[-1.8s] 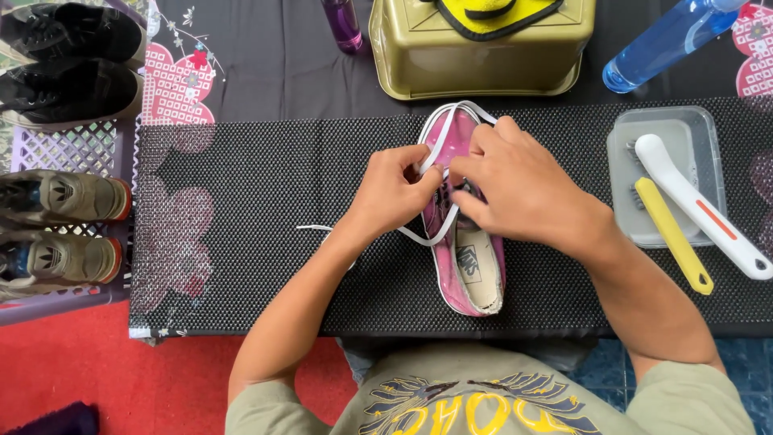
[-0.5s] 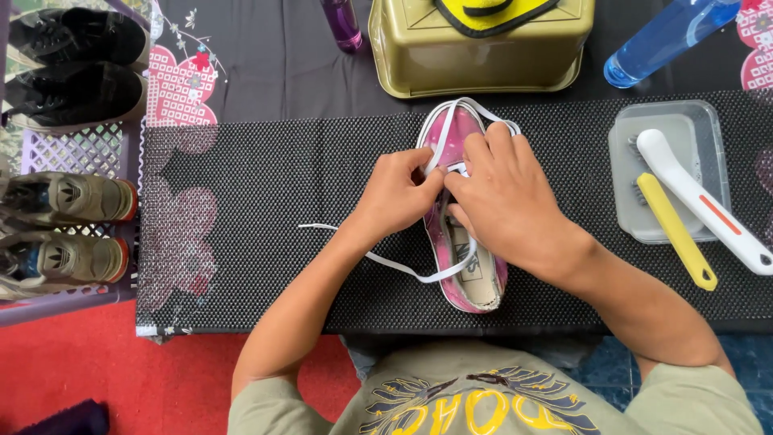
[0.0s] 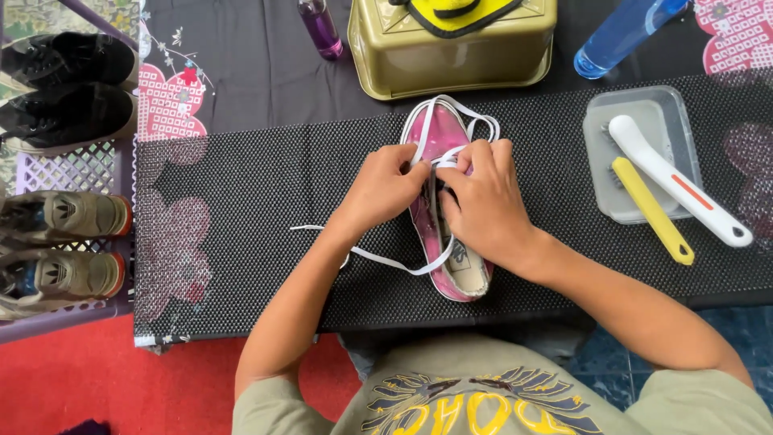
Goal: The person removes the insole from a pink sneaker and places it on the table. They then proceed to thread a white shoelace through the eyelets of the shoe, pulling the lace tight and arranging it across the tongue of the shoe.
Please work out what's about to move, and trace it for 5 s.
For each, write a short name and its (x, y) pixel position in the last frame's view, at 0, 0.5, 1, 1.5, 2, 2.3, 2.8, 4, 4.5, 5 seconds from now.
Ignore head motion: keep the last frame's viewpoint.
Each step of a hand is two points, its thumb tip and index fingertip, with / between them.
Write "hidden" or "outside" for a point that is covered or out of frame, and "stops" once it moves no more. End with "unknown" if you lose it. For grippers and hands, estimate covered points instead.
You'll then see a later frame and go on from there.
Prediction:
white shoelace: (437, 161) (434, 160) (435, 162) (440, 161) (448, 168) (450, 169) stops
left hand: (421, 163)/(413, 184) (422, 160)/(424, 175) (434, 184)/(422, 163) (434, 190)/(421, 157) (430, 194)/(419, 154) (431, 193)/(418, 153) (434, 194)/(421, 157) (431, 192)/(416, 147) stops
right hand: (445, 194)/(446, 182) (437, 182)/(442, 183) (437, 184)/(441, 185) (453, 190)/(459, 191) (481, 212)/(491, 217) (516, 233)/(524, 237) (576, 256)/(582, 250) (469, 217)/(486, 215) (515, 216)/(534, 238) (640, 234)/(668, 268)

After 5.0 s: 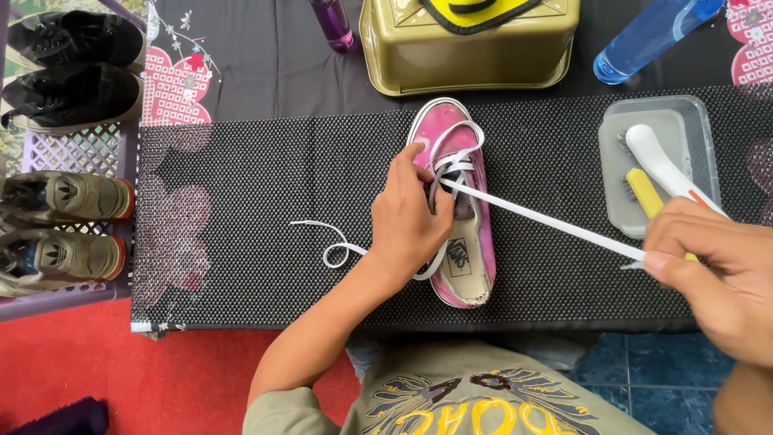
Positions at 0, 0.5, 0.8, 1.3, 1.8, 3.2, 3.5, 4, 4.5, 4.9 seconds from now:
right hand: (648, 250)/(675, 287) (599, 247)/(615, 257) (506, 212)/(519, 201) (463, 202)/(488, 204) (469, 197)/(488, 210) (551, 258)/(578, 279) (573, 276)/(602, 296) (566, 216)/(589, 222) (455, 168)/(450, 159) (461, 174)/(466, 167)

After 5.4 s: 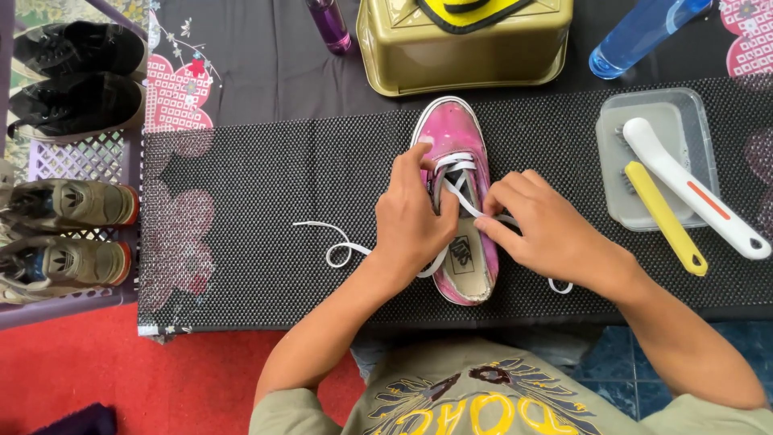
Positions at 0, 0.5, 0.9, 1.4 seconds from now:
left hand: (438, 191)/(429, 144) (440, 191)/(430, 147) (444, 196)/(431, 196) (432, 195)/(432, 207)
right hand: (481, 221)/(492, 221) (496, 206)/(517, 227) (464, 201)/(497, 200) (469, 203)/(484, 206)

